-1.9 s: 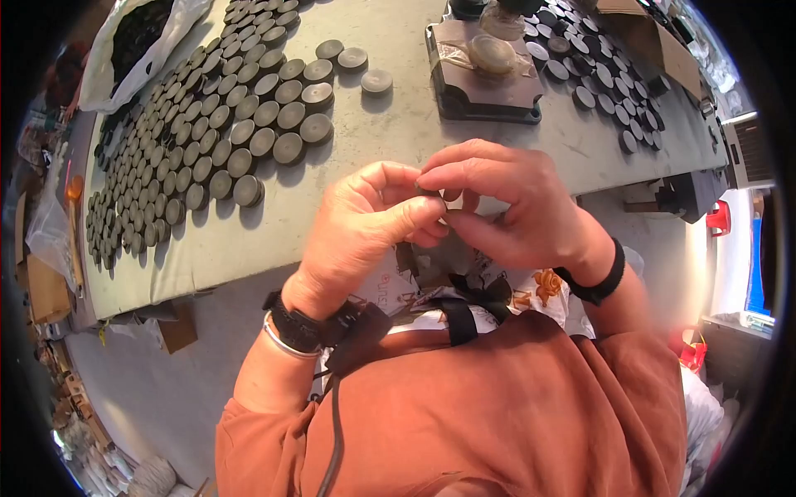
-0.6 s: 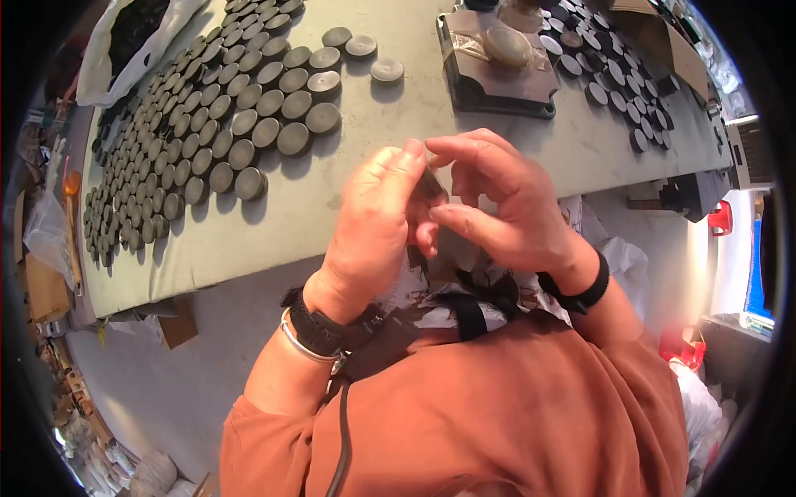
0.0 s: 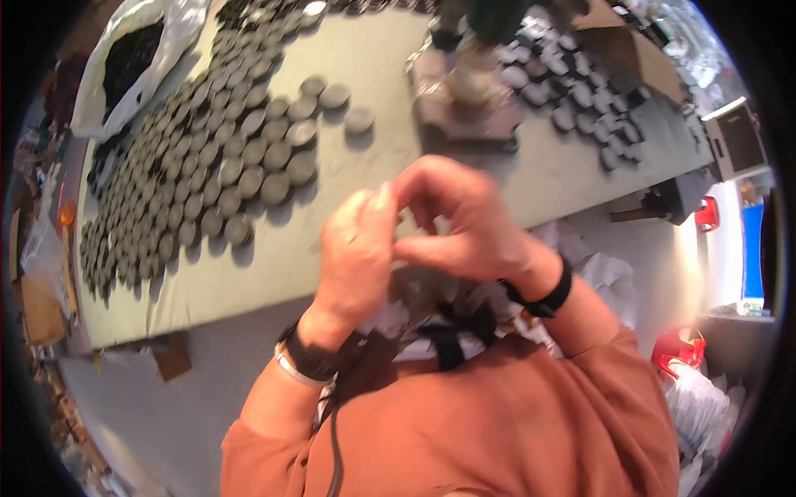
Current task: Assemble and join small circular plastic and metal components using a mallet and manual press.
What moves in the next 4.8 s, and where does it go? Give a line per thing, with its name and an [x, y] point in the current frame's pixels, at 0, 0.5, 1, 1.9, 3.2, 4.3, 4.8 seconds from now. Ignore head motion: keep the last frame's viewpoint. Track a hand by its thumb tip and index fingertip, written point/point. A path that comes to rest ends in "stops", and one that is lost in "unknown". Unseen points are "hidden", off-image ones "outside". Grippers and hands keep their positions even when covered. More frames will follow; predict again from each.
left hand: [381, 191]/[397, 212] [356, 183]/[377, 199] [345, 167]/[380, 197] [382, 224]/[383, 190] [367, 182]/[377, 196] [374, 164]/[389, 191] [344, 213]/[358, 197]
right hand: [398, 248]/[399, 205] [366, 218]/[382, 188] [365, 221]/[360, 181] [383, 229]/[377, 192] [372, 221]/[387, 187] [372, 213]/[392, 181] [364, 227]/[380, 190]

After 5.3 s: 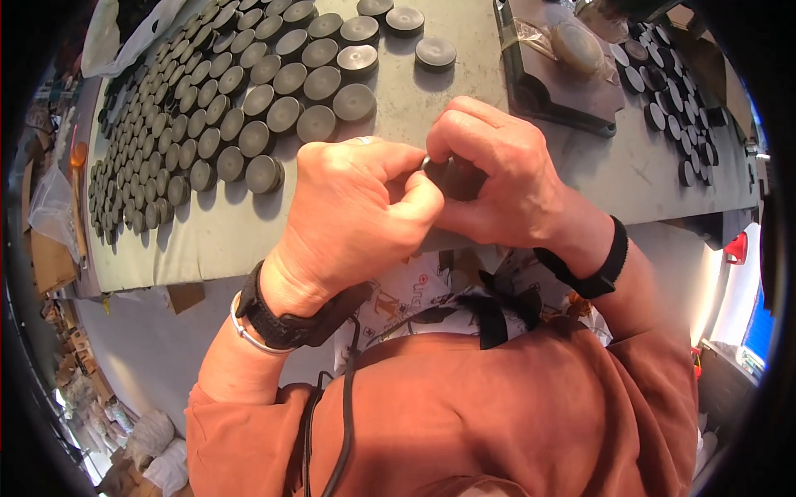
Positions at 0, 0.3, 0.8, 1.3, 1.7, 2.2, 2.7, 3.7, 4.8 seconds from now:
black plastic cap with center post: [430, 166] [433, 171] [432, 167] [446, 174] [442, 169] [437, 162] [432, 156] hidden hidden
black plastic wheel with metal bearing: [458, 178] [457, 187] [459, 186] [472, 191] [474, 188] [475, 178] [443, 158] hidden hidden
left hand: [411, 178]/[424, 158] [413, 176]/[426, 162] [412, 182]/[425, 167] [418, 176]/[437, 164] [430, 173]/[437, 167] [433, 152]/[443, 145] [412, 174]/[416, 149] [385, 151]/[399, 122] [428, 122]/[417, 126]
right hand: [434, 190]/[450, 158] [439, 195]/[456, 165] [441, 185]/[449, 170] [451, 187]/[462, 171] [450, 188]/[467, 168] [452, 175]/[472, 158] [450, 184]/[454, 143] [414, 164]/[423, 140] [429, 139]/[443, 128]

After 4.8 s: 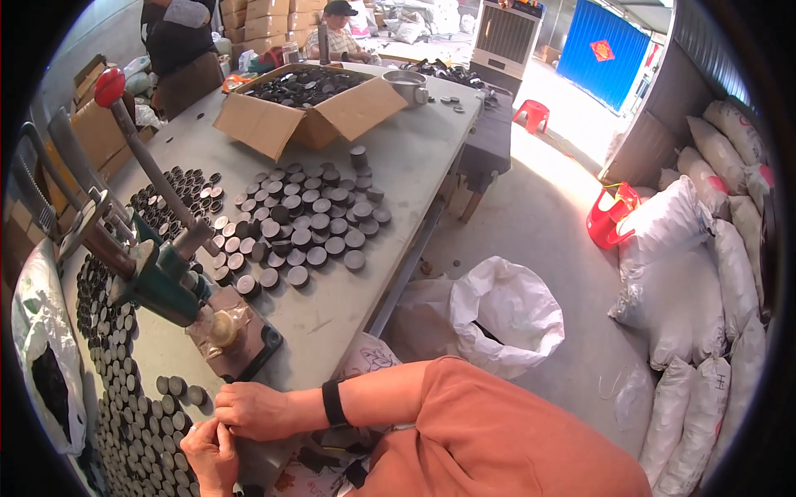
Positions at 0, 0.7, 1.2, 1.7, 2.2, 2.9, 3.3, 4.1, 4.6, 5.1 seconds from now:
black plastic cap with center post: hidden hidden hidden hidden [235, 413] [229, 436] [237, 441] [236, 432] [231, 420] [240, 444]
black plastic wheel with metal bearing: hidden hidden hidden hidden hidden [230, 432] [240, 437] [240, 431] [233, 416] [244, 440]
left hand: [221, 427]/[222, 431] [233, 428]/[232, 424] [241, 423]/[237, 420] [234, 424]/[232, 421] [225, 415]/[224, 410] [241, 444]/[214, 429] [250, 449]/[229, 429] [237, 436]/[240, 419] [248, 434]/[226, 416] [251, 440]/[234, 429]
right hand: [232, 430]/[230, 422] [243, 431]/[231, 425] [250, 423]/[241, 416] [246, 418]/[241, 414] [247, 414]/[242, 411] [241, 432]/[231, 416] [250, 440]/[228, 425] [249, 438]/[236, 425] [241, 423]/[228, 412] [249, 433]/[240, 422]

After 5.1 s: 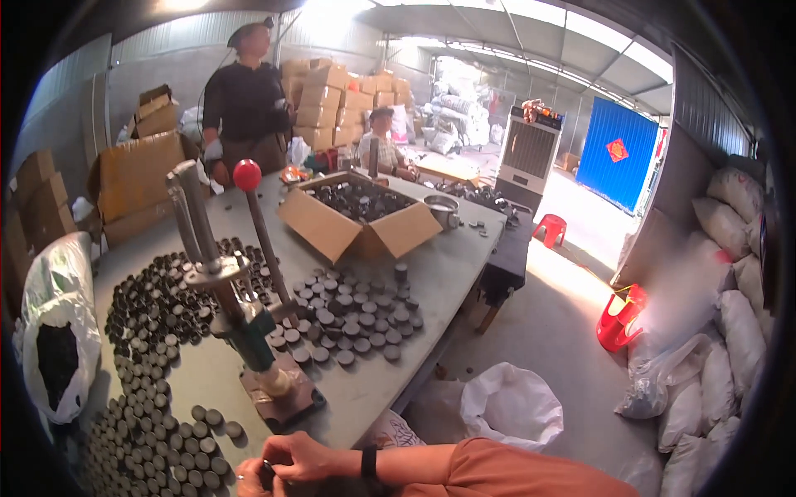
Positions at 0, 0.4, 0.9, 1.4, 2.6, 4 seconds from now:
black plastic cap with center post: [265, 475] [271, 472] [274, 475] [275, 468] [257, 466] [245, 454]
black plastic wheel with metal bearing: [270, 472] [275, 470] [276, 468] [276, 466] [259, 463] [266, 447]
left hand: [277, 473]/[265, 460] [278, 472]/[266, 461] [279, 472]/[270, 461] [284, 473]/[266, 463] [267, 467]/[254, 461] [235, 454]/[243, 447]
right hand: [276, 468]/[268, 458] [275, 462]/[272, 455] [280, 461]/[283, 455] [284, 465]/[266, 454] [276, 470]/[251, 454] [271, 447]/[264, 440]

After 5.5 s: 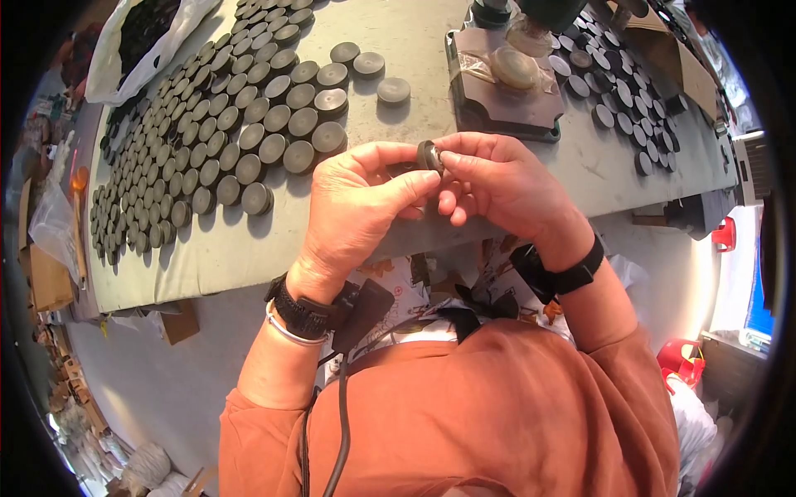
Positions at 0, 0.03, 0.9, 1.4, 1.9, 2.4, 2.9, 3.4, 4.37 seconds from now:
black plastic cap with center post: [425, 158] [425, 158] [385, 157] [356, 172] [356, 172] [356, 172] [356, 172] [356, 172] [375, 164]
black plastic wheel with metal bearing: [435, 159] [435, 159] [421, 141] [405, 142] stops
orange mallet with wooden handle: [77, 216] [77, 216] [77, 216] [77, 216] [77, 216] [77, 216] [85, 211] [46, 231] [522, 142]
left hand: [432, 172]/[424, 155] [431, 171]/[423, 155] [406, 172]/[370, 139] [215, 243]/[212, 233] [134, 258]/[138, 256] [95, 267]/[89, 276] [98, 239]/[93, 254] [55, 250]/[65, 239] [386, 176]/[371, 149]
right hand: [444, 152]/[423, 161] [444, 152]/[423, 162] [436, 141]/[446, 129] unknown

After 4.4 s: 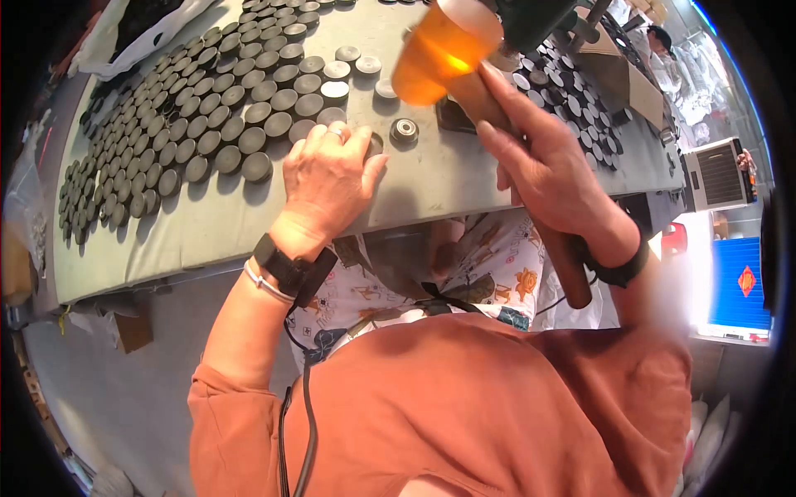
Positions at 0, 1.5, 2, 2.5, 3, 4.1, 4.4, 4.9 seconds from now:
orange mallet with wooden handle: [498, 130] [543, 183] [603, 198] [618, 206] [623, 172] [629, 150] stops
gray round plastic disc: [387, 89] [387, 89] [387, 89] [379, 80] [348, 152] [371, 146] [349, 150] [355, 153]
left hand: [379, 158]/[368, 135] [374, 166]/[355, 130] [382, 104]/[382, 83] [377, 93]/[379, 67] [350, 165]/[348, 131] [384, 161]/[368, 129] [365, 159]/[346, 134] [371, 161]/[347, 136]
right hand: [488, 137]/[487, 80] [542, 195]/[530, 146] [617, 182]/[603, 177] [635, 176]/[624, 175] [632, 150]/[632, 162] [402, 117]/[414, 114] [405, 121]/[415, 109] [389, 143]/[391, 126]

